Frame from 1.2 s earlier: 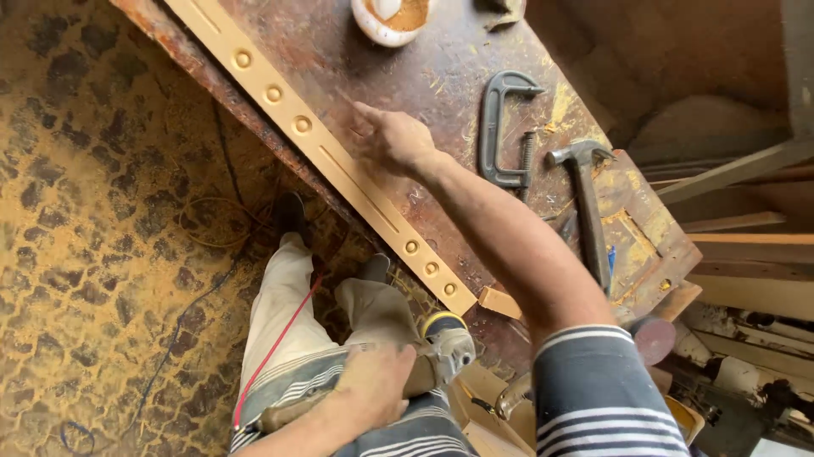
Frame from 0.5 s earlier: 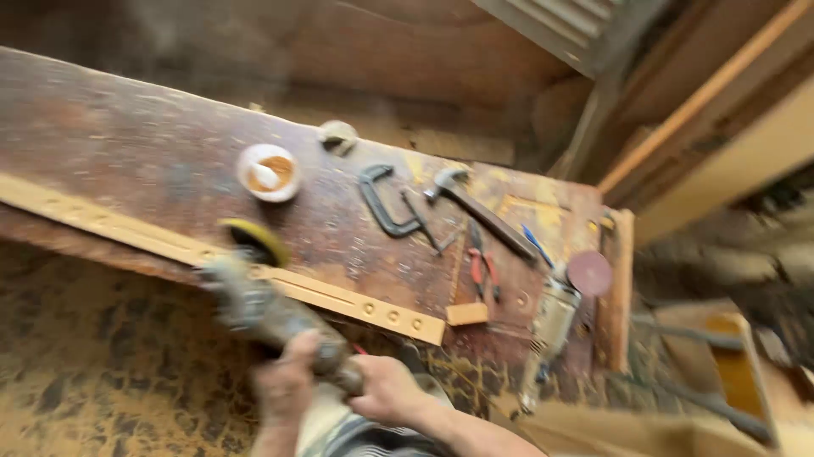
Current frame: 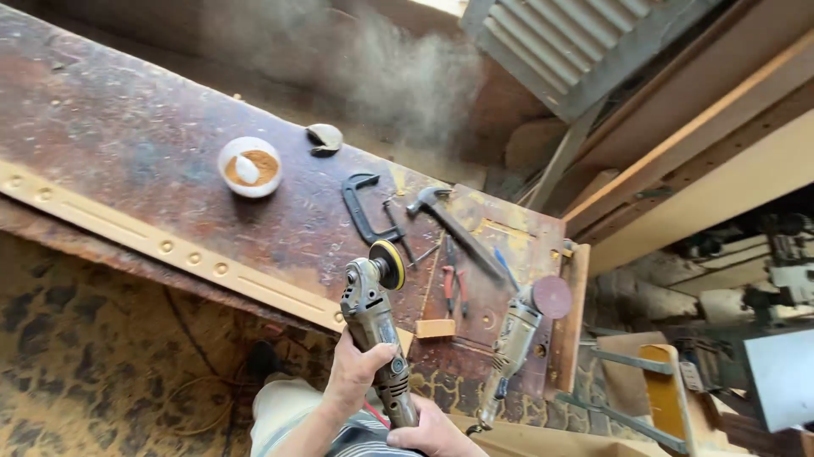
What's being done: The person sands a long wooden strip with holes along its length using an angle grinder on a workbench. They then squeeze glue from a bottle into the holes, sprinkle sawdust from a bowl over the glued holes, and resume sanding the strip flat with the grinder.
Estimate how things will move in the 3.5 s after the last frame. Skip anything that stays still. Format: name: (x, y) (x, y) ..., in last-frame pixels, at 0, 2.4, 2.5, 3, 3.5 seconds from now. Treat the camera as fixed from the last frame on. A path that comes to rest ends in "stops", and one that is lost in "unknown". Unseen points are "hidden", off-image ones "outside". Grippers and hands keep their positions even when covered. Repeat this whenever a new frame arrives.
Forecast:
angle grinder with yellow sanding pad: (378, 333) hidden hidden hidden (461, 292)
long wooden strip with holes: (191, 258) hidden hidden (139, 232) (170, 228)

